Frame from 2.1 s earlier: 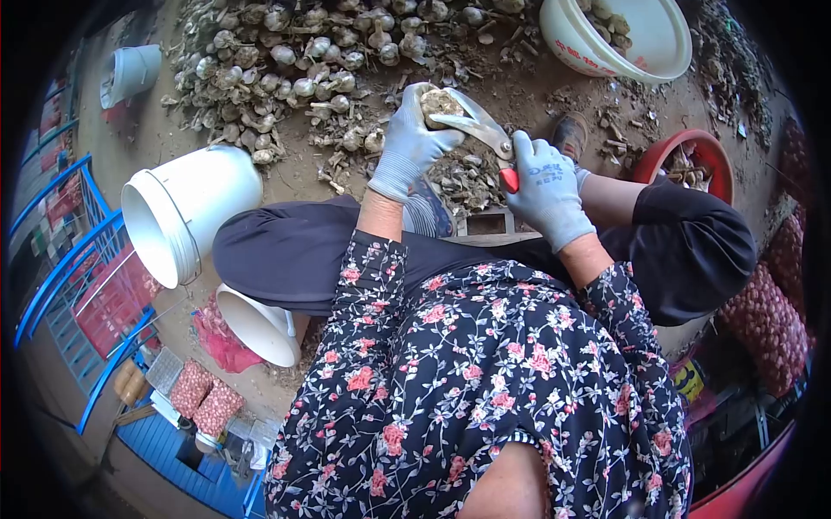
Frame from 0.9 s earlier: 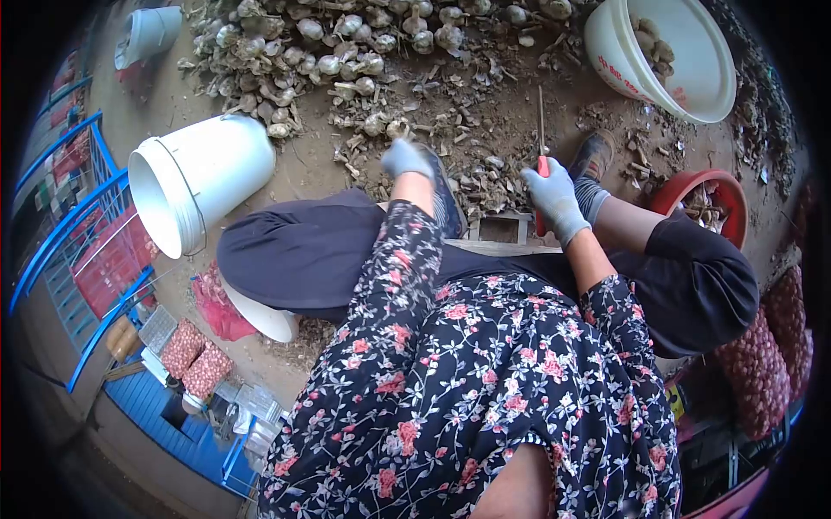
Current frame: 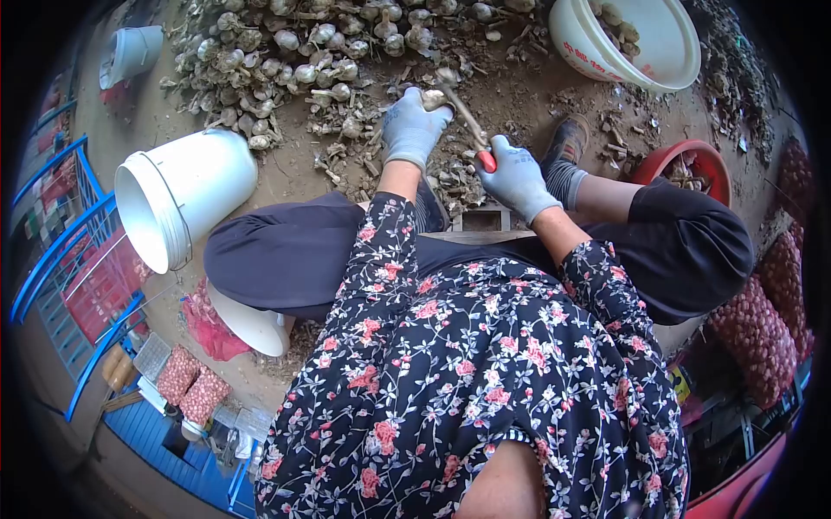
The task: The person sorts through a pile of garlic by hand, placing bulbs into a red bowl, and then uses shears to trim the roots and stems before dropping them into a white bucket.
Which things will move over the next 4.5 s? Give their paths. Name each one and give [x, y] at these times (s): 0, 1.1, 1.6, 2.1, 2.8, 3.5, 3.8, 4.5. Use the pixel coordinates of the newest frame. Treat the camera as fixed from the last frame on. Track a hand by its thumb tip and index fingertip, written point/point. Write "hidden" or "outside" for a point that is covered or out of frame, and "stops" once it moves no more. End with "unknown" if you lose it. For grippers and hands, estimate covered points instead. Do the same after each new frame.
red-handled shears: [480, 140] [499, 150] [518, 147] [533, 137] [493, 140] [496, 146] [493, 147] [489, 147]
garlic bulb: hidden hidden hidden hidden [392, 105] [445, 96] [449, 103] [444, 92]
left hand: [450, 112]/[422, 106] [455, 133]/[446, 73] [466, 113]/[456, 80] [361, 102]/[369, 101] [401, 107]/[393, 113] [460, 122]/[451, 79] [457, 131]/[451, 89] [462, 108]/[444, 77]
right hand: [479, 162]/[497, 152] [502, 179]/[516, 151] [513, 170]/[528, 164] [511, 154]/[517, 161] [485, 164]/[503, 160] [494, 172]/[511, 146] [495, 176]/[508, 152] [473, 170]/[480, 171]

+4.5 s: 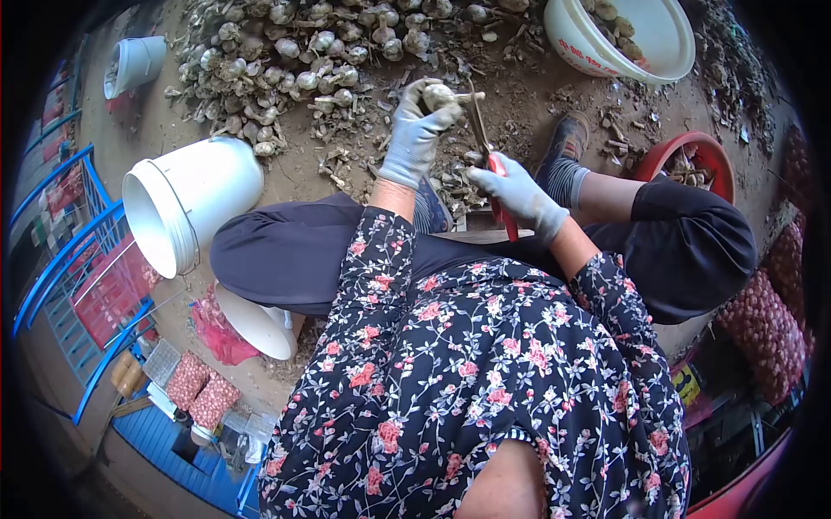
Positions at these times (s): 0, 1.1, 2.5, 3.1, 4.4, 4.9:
red-handled shears: [487, 152] [491, 161] [501, 139] [531, 127] [499, 60] [489, 45]
garlic bulb: hidden [337, 99] [435, 106] [480, 78] hidden hidden
left hand: [457, 113]/[438, 82] [331, 109]/[319, 103] [460, 131]/[452, 97] [509, 89]/[504, 80] [478, 33]/[466, 17] [462, 32]/[451, 10]
right hand: [470, 176]/[479, 176] [479, 181]/[497, 181] [505, 171]/[521, 147] [531, 155]/[544, 148] [481, 70]/[493, 77] [478, 62]/[491, 67]

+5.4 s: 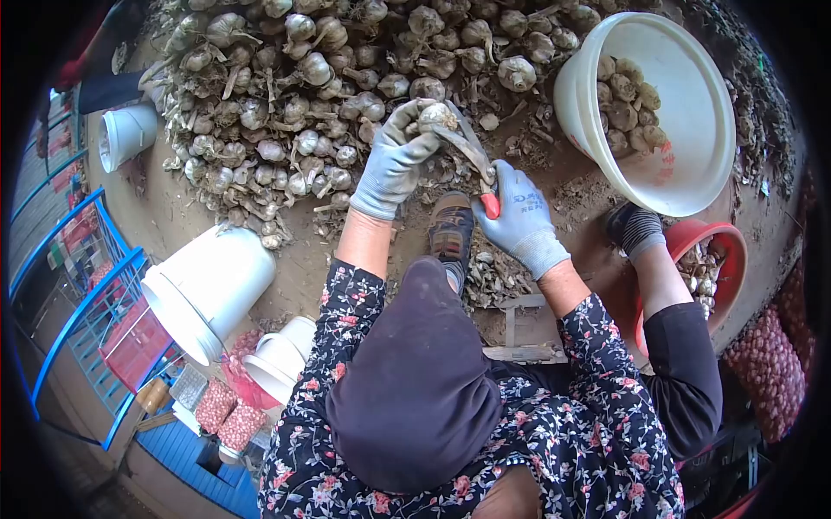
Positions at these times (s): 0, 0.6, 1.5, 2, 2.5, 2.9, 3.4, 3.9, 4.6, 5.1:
red-handled shears: [487, 174] [481, 177] [505, 180] [483, 166] [489, 174] [493, 178] [479, 193] [500, 182] [540, 179] [515, 173]
garlic bulb: [427, 90] [427, 90] [414, 94] [419, 116] [423, 137] [431, 139] [419, 137] [444, 132] hidden hidden
large garlic bulb: [517, 74] [517, 74] [517, 74] [517, 74] [517, 74] [517, 74] [517, 74] [517, 74] [495, 97] [465, 122]
left hand: [435, 136]/[430, 101] [450, 151]/[444, 121] [420, 109]/[406, 84] [434, 146]/[407, 88] [442, 169]/[429, 120] [443, 169]/[426, 114] [408, 164]/[427, 116] [453, 139]/[459, 113] [496, 122]/[489, 85] [477, 158]/[462, 94]
right hand: [479, 200]/[497, 172] [478, 210]/[499, 184] [498, 203]/[512, 194] [488, 196]/[504, 162] [490, 204]/[505, 184] [502, 207]/[511, 183] [463, 228]/[464, 215] [483, 213]/[492, 222] [522, 199]/[534, 202] [512, 201]/[530, 176]

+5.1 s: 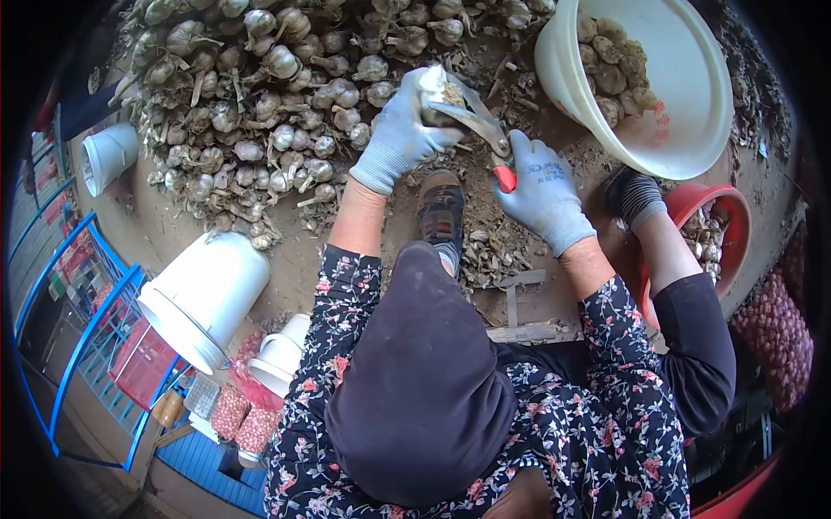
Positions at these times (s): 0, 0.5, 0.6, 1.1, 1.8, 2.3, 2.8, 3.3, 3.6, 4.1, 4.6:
red-handled shears: [500, 145] [489, 148] [494, 150] [483, 178] [517, 177] [515, 161] [507, 139] [497, 161] [525, 170] [539, 199] [507, 196]
large garlic bulb: [440, 96] [428, 120] [430, 124] [396, 106] [517, 92] [600, 88] [600, 88] [600, 88] [600, 88] hidden hidden
garlic bulb: hidden hidden hidden hidden hidden [449, 33] [457, 85] [449, 116] [445, 132] [563, 121] hidden
garlic bulb: hidden hidden hidden hidden hidden hidden hidden hidden hidden [372, 150] [369, 121]
left hand: [457, 133]/[434, 68] [446, 149]/[433, 97] [445, 152]/[433, 99] [406, 123]/[399, 87] [545, 150]/[517, 46] [460, 46]/[439, 18] [466, 116]/[454, 64] [469, 144]/[461, 109] [458, 159]/[461, 123] [571, 186]/[562, 94] [383, 135]/[360, 114]
right hand: [500, 176]/[517, 148] [490, 178]/[503, 160] [489, 179]/[505, 167] [464, 211]/[463, 203] [491, 188]/[496, 195] [497, 187]/[504, 188] [500, 169]/[524, 141] [500, 191]/[517, 170] [517, 200]/[536, 185] [519, 217]/[537, 219] [497, 221]/[512, 212]

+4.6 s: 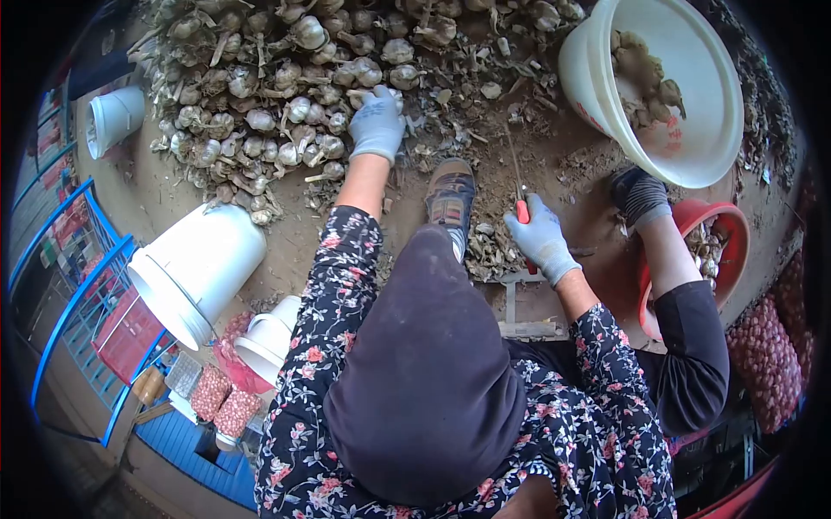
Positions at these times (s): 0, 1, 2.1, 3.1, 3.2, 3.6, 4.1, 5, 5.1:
red-handled shears: [519, 189] [479, 191] [483, 209] [520, 198] [508, 195] [472, 185] [491, 187] [492, 222] [478, 217]
garlic bulb: [390, 101] [420, 152] [430, 152] hidden hidden hidden hidden hidden hidden
garlic bulb: hidden hidden [391, 130] [379, 122] [378, 124] [412, 145] [425, 147] [400, 140] [404, 148]
left hand: [401, 118]/[380, 95] [435, 174]/[434, 147] [432, 151]/[440, 125] [390, 134]/[380, 119] [389, 134]/[375, 119] [427, 170]/[412, 123] [437, 170]/[429, 126] [376, 147]/[410, 119] [366, 143]/[412, 124]
right hand: [508, 213]/[523, 206] [481, 221]/[498, 202] [466, 242]/[474, 222] [499, 223]/[505, 226] [490, 222]/[503, 220] [474, 215]/[491, 191] [487, 217]/[505, 200] [473, 250]/[481, 244] [465, 253]/[469, 243]

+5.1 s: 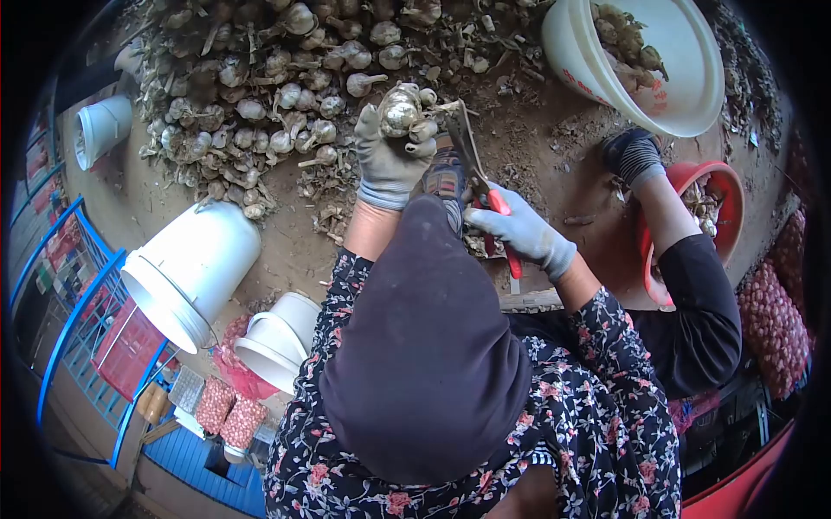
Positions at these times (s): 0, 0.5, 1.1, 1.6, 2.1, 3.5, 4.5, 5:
red-handled shears: [478, 180] [498, 157] [549, 163] [530, 79] [523, 141] [481, 171] [515, 164] [488, 153]
garlic bulb: [400, 113] [436, 96] hidden hidden hidden hidden hidden hidden
garlic bulb: [358, 84] [358, 84] [358, 84] [358, 84] [358, 84] [403, 105] [513, 78] hidden
left hand: [363, 109]/[407, 90] [445, 87]/[449, 95] [546, 60]/[526, 47] [493, 177]/[501, 166] [462, 94]/[466, 67] [406, 116]/[400, 83] [527, 112]/[523, 84] [407, 70]/[385, 49]
right hand: [468, 216]/[470, 209] [479, 198]/[476, 165] [517, 176]/[522, 184] [490, 97]/[497, 100] [502, 158]/[506, 164] [468, 192]/[486, 180] [506, 185]/[520, 179] [482, 175]/[499, 168]

